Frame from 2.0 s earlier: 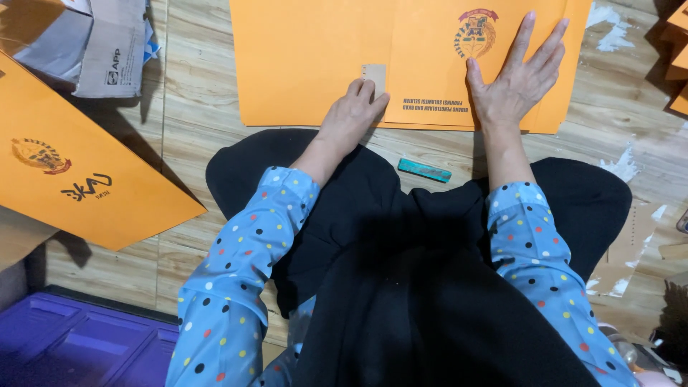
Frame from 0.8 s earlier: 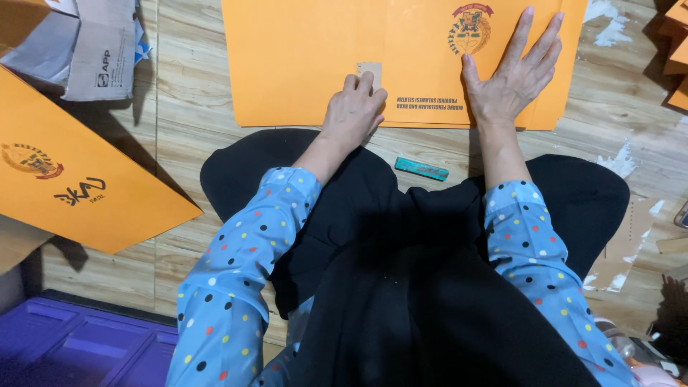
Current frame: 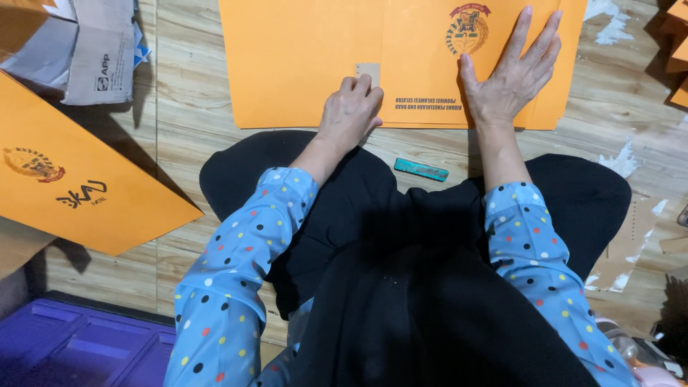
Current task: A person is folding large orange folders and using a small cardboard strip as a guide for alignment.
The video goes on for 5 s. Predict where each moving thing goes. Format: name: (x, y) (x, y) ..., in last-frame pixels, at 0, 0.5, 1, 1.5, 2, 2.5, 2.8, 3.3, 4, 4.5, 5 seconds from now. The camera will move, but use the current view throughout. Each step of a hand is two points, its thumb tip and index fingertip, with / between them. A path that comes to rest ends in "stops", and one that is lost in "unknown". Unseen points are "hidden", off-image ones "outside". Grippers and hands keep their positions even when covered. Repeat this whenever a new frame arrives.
left hand: (378, 123)/(373, 97) (379, 120)/(368, 100) (378, 122)/(371, 97) (378, 121)/(370, 98) (375, 120)/(371, 96) (380, 118)/(370, 101) (383, 122)/(373, 96) (382, 124)/(373, 95) (381, 123)/(372, 99) (374, 106)/(372, 103) (378, 107)/(375, 95)

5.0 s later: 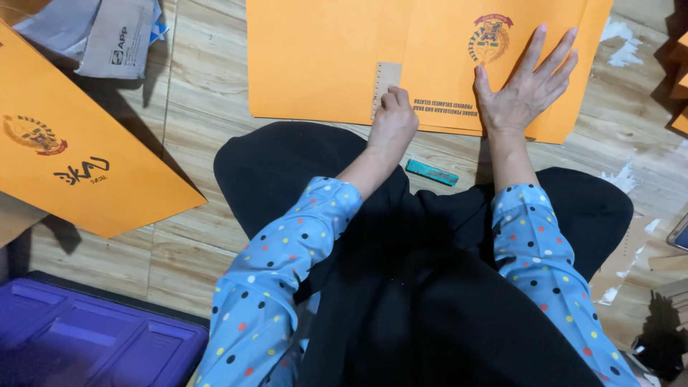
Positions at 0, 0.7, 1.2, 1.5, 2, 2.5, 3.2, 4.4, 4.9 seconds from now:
left hand: (395, 107)/(393, 96) (392, 98)/(386, 87) (376, 116)/(382, 100) (377, 119)/(383, 101) (378, 119)/(382, 102) (392, 122)/(391, 92) (389, 120)/(391, 83) (383, 117)/(385, 74) (389, 100)/(391, 89)
right hand: (477, 63)/(545, 28) (475, 60)/(541, 28) (475, 61)/(541, 28) (477, 62)/(544, 28) (478, 62)/(546, 28) (478, 61)/(545, 28) (479, 59)/(542, 27) (468, 100)/(515, 62) (480, 80)/(547, 46)

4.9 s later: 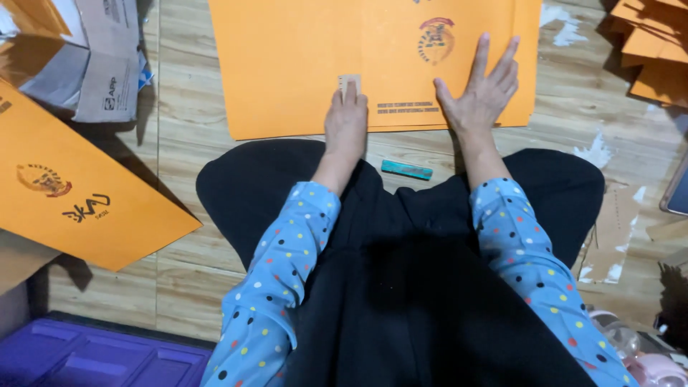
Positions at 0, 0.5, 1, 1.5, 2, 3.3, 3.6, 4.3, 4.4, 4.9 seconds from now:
small brown cardboard strip: (349, 95) (351, 94) (349, 96) (349, 97) (352, 93) (293, 55) stops
large orange printed folder: (432, 54) (424, 48) (422, 48) (420, 47) (426, 58) (439, 35) (441, 25) outside outside (437, 26)
left hand: (359, 109)/(359, 98) (361, 111)/(363, 104) (367, 110)/(367, 107) (368, 110)/(365, 99) (367, 112)/(367, 107) (386, 96)/(415, 76) (387, 91)/(414, 78) (388, 92)/(415, 75) (392, 94)/(415, 76) (415, 87)/(428, 78)
right hand: (434, 76)/(485, 36) (429, 76)/(474, 35) (429, 76)/(473, 37) (427, 77)/(470, 36) (433, 76)/(477, 37) (446, 92)/(502, 63) (451, 90)/(499, 60) outside outside (423, 167)/(452, 149)

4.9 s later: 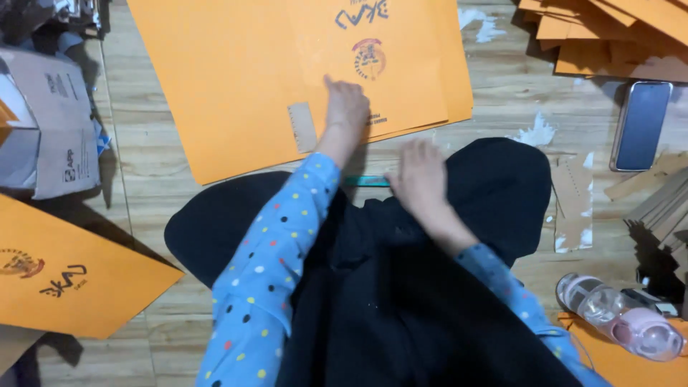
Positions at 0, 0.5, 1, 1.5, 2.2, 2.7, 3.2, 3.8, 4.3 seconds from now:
large orange printed folder: (369, 49) (351, 2) outside outside (308, 10) (388, 17) (649, 18) (682, 26) (682, 26)
large orange printed folder: (237, 75) (237, 75) (237, 75) (237, 75) (237, 75) (237, 75) (237, 75) (301, 63) (303, 57)
teal rectangular creasing tool: (368, 181) (407, 152) (372, 112) (378, 131) (384, 155) stops
left hand: (363, 106)/(374, 95) (389, 127)/(403, 102) (351, 126)/(358, 65) (349, 119)/(350, 56) (351, 129)/(328, 66) (353, 147)/(344, 105) (349, 147)/(340, 108) (340, 149)/(336, 130) (329, 139)/(327, 143)
right hand: (384, 180)/(408, 157) (394, 144)/(392, 128) (379, 111)/(378, 97) outside (377, 117)/(386, 112) outside (642, 26)/(631, 24) (469, 90)/(465, 96) (491, 25)/(466, 48)

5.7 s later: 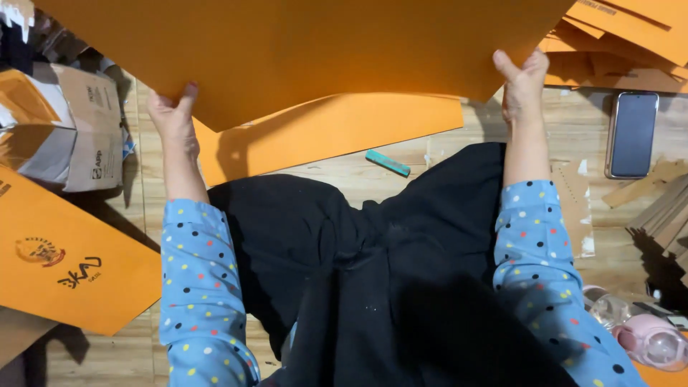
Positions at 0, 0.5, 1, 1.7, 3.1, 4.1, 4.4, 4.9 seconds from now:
small brown cardboard strip: (260, 115) (260, 115) (260, 115) (260, 115) (260, 115) (231, 103) (275, 116) (279, 123)
large orange printed folder: (344, 43) (349, 25) (350, 7) (337, 62) (307, 75) (310, 66) (314, 70) (314, 75)
left hand: (194, 83)/(178, 71) (225, 81)/(212, 68) (242, 78)/(229, 71) (276, 122)/(249, 99) (299, 114)/(278, 121) (258, 125)/(221, 105) (306, 160)/(293, 113) (307, 165)/(296, 118)
right hand: (490, 55)/(501, 37) (496, 51)/(510, 36) (506, 55)/(527, 45) (490, 38)/(489, 33) (355, 96)/(382, 45) (354, 91)/(386, 44) (357, 91)/(388, 46) (357, 92)/(391, 48)

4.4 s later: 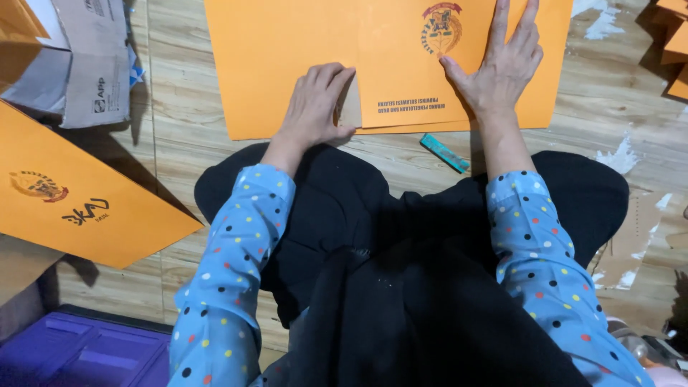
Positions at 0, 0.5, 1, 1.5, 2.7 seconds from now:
left hand: (354, 132)/(351, 70) (353, 136)/(352, 75) (350, 137)/(352, 78) (352, 139)/(362, 78) (356, 135)/(362, 93)
right hand: (440, 55)/outside (440, 56)/(506, 2) (445, 53)/(507, 5) (443, 54)/(504, 7) (432, 64)/(491, 10)

